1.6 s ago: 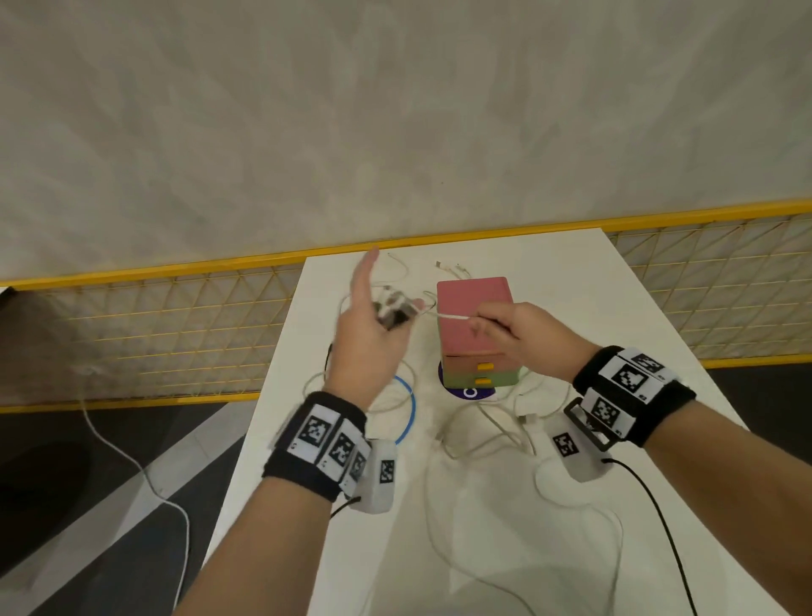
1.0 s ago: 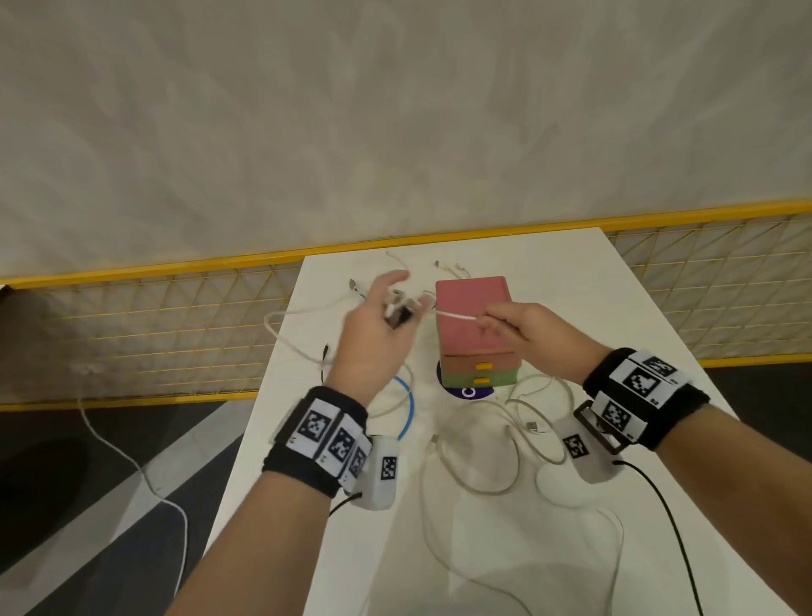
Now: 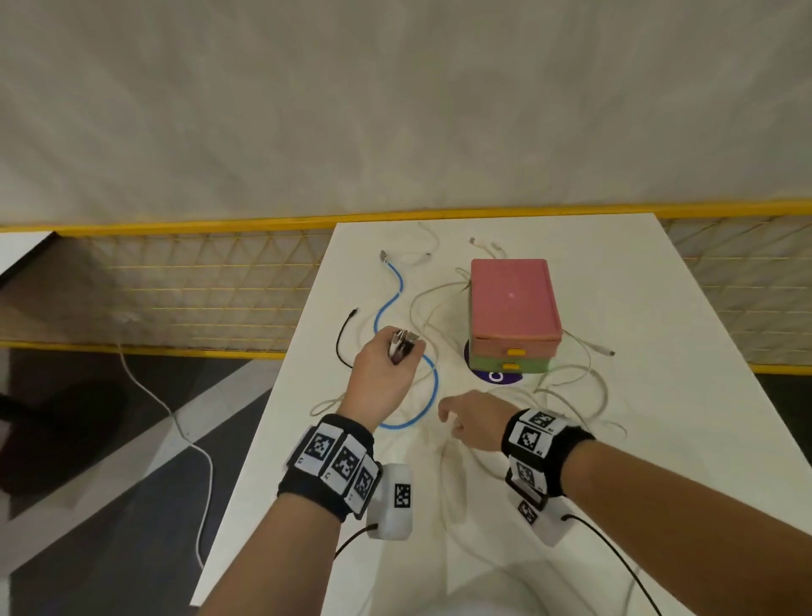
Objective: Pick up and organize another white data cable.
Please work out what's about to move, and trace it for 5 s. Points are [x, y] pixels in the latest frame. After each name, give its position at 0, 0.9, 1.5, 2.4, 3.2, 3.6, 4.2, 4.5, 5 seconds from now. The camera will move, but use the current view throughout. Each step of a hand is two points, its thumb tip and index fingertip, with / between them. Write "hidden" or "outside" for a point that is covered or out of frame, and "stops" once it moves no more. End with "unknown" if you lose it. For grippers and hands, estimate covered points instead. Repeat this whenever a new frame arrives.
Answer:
bundle of white, blue and black cables: [402, 347] [397, 372] [403, 345] [480, 334] [418, 309] [451, 335] [422, 320] [489, 325] [432, 322]
thin white data cable: [533, 578] [543, 495] [485, 516] [601, 413] [605, 422] [586, 432] [596, 391] [608, 386] [570, 400]
left hand: [422, 336]/[415, 345] [420, 359]/[413, 368] [431, 328]/[434, 352] [511, 325]/[511, 302] [450, 286]/[440, 305] [481, 321]/[473, 332] [452, 299]/[440, 309] [509, 323]/[455, 240] [454, 305]/[442, 301]
right hand: [459, 429]/[449, 423] [453, 446]/[454, 426] [432, 386]/[427, 391] [562, 379]/[560, 407] [569, 374]/[558, 396] [556, 368]/[539, 379] [585, 354]/[572, 370] [547, 341]/[539, 357] [565, 355]/[562, 376]

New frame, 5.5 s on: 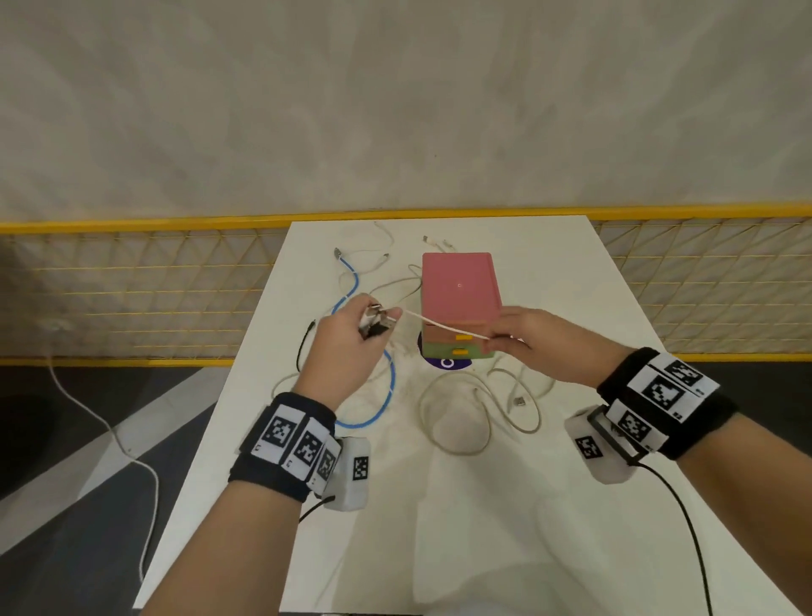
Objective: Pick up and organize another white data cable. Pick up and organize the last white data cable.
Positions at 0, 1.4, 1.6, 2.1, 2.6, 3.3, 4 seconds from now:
bundle of white, blue and black cables: [373, 323] [385, 333] [444, 340] [390, 316] [479, 339] [474, 364] [461, 321]
thick off-white data cable: [476, 406] [494, 372] [528, 372] [514, 356] [551, 371] [558, 363] hidden
left hand: [397, 310]/[378, 326] [415, 317]/[413, 331] [478, 327]/[473, 353] [424, 291]/[424, 325] [528, 328]/[514, 327] [493, 282]/[508, 308] [457, 250]/[438, 256]
right hand: [488, 344]/[486, 355] [494, 353]/[485, 355] [475, 363]/[464, 367] [538, 389]/[517, 388] [447, 374]/[437, 364] [446, 346]/[448, 371] [474, 317]/[481, 348]

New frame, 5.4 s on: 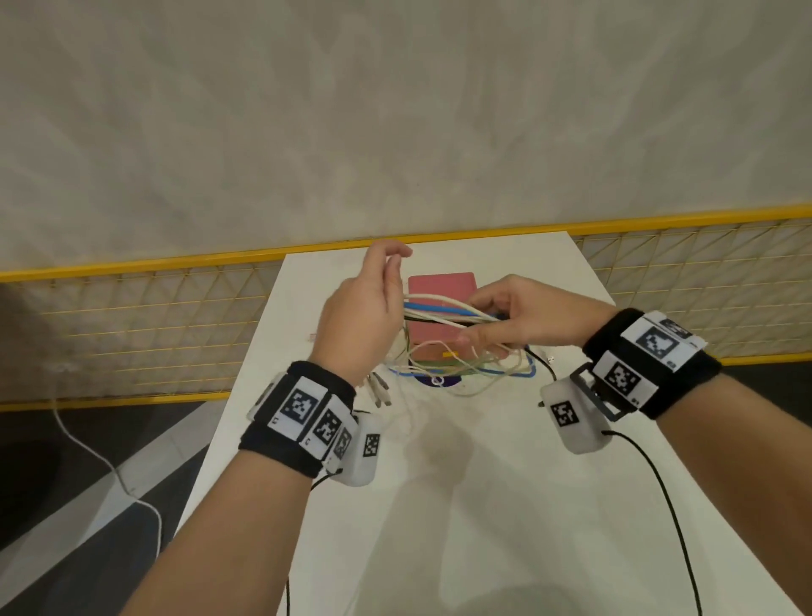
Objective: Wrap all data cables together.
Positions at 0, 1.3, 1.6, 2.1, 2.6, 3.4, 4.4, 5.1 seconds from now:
bundle of white, blue and black cables: [441, 320] [449, 294] [440, 292] [441, 291] [413, 282] [435, 288] [438, 285] [444, 252]
left hand: [391, 257]/[403, 250] [431, 232]/[426, 241] [393, 228]/[399, 242] [385, 229]/[398, 238] [326, 246]/[346, 279] [410, 246]/[381, 280] [420, 255]/[396, 275] [432, 238]/[402, 250]
right hand: [454, 336]/[457, 338] [457, 302]/[471, 294] [472, 311]/[484, 287] [461, 320]/[438, 243] [470, 284]/[462, 293] [511, 258]/[519, 256] [432, 271]/[433, 287] [465, 270]/[465, 274]

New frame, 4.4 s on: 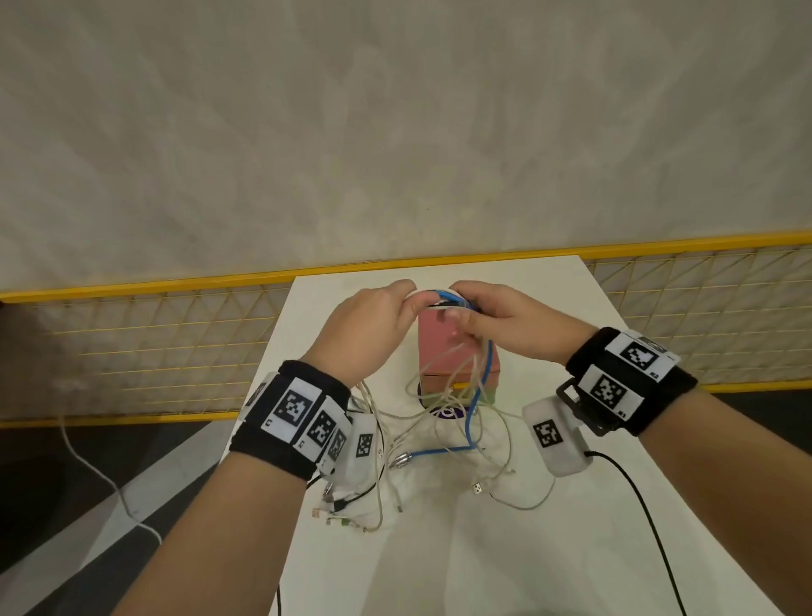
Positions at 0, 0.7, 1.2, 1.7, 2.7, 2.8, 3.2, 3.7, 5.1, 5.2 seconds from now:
bundle of white, blue and black cables: [450, 324] [457, 290] [430, 237] [439, 245] [484, 314] [480, 335] [471, 344] [472, 357] [478, 353] [476, 347]
left hand: [432, 293]/[407, 312] [444, 276]/[413, 288] [395, 190]/[379, 220] [398, 218]/[391, 247] [422, 362]/[425, 363] [429, 358]/[433, 360] [455, 353]/[451, 353] [410, 364]/[404, 365] [478, 288]/[499, 326] [462, 275]/[483, 314]
right hand: [444, 310]/[445, 325] [479, 308]/[478, 311] [512, 400]/[514, 408] [564, 368]/[569, 325] [533, 345]/[549, 269] [505, 360]/[494, 271] [489, 338]/[469, 332] [524, 406]/[530, 338] [443, 358]/[446, 369] [441, 360]/[447, 378]

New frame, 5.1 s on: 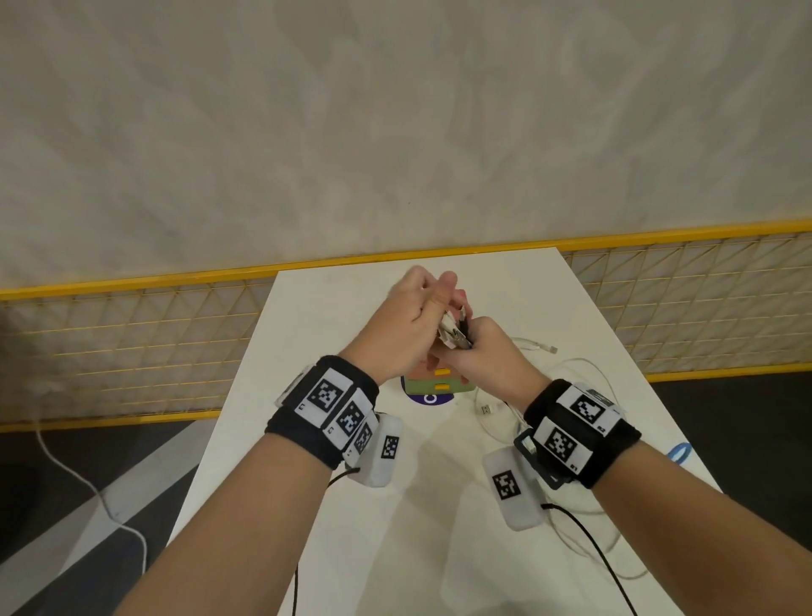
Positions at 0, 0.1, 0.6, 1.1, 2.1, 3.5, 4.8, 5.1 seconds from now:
bundle of white, blue and black cables: [454, 333] [452, 327] [464, 352] [459, 347] [455, 312] [443, 359] [427, 340] [406, 332]
left hand: [452, 270]/[473, 306] [437, 257]/[458, 295] [468, 294]/[486, 304] [458, 302]/[454, 318] [436, 303]/[451, 316] [484, 367]/[445, 373] [447, 314]/[447, 345] [413, 287]/[424, 301]
right hand: [421, 340]/[424, 350] [420, 342]/[426, 359] [439, 355]/[444, 363] [430, 361]/[435, 358] [479, 330]/[479, 347] [463, 355]/[474, 369] [441, 374]/[435, 370] [435, 380]/[452, 354]

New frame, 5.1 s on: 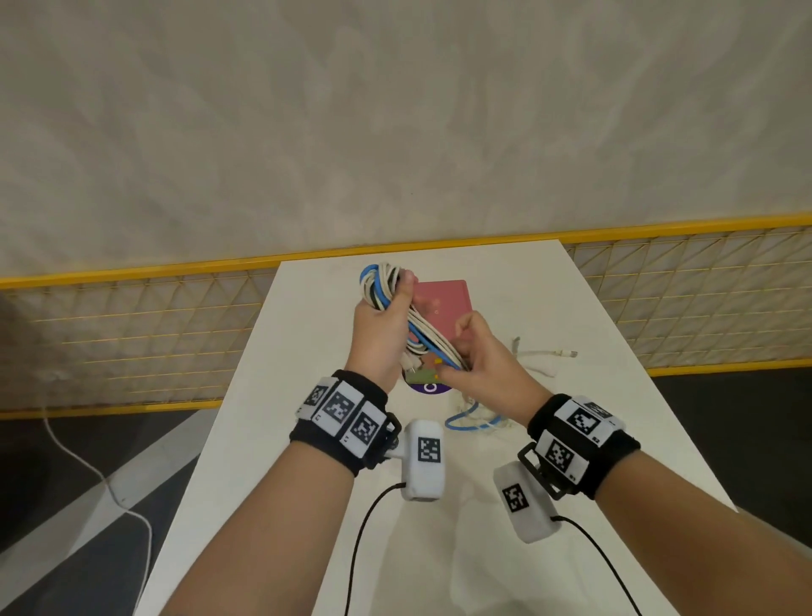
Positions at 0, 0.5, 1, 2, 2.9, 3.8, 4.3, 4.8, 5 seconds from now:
bundle of white, blue and black cables: [406, 318] [418, 346] [441, 356] [406, 306] [406, 321] [386, 298] [432, 368] [410, 359] [412, 359]
left hand: [413, 274]/[423, 288] [456, 315]/[450, 334] [474, 350]/[440, 346] [419, 303]/[413, 303] [435, 304]/[421, 314] [418, 255]/[410, 272] [469, 356]/[443, 368] [422, 340]/[420, 348] [443, 322]/[434, 339]
right hand: [434, 366]/[451, 340] [469, 369]/[471, 361] [467, 337]/[469, 319] [467, 350]/[468, 338] [426, 348]/[417, 325] [417, 364]/[419, 371] [466, 322]/[448, 308] [452, 329]/[454, 332] [458, 339]/[458, 334]

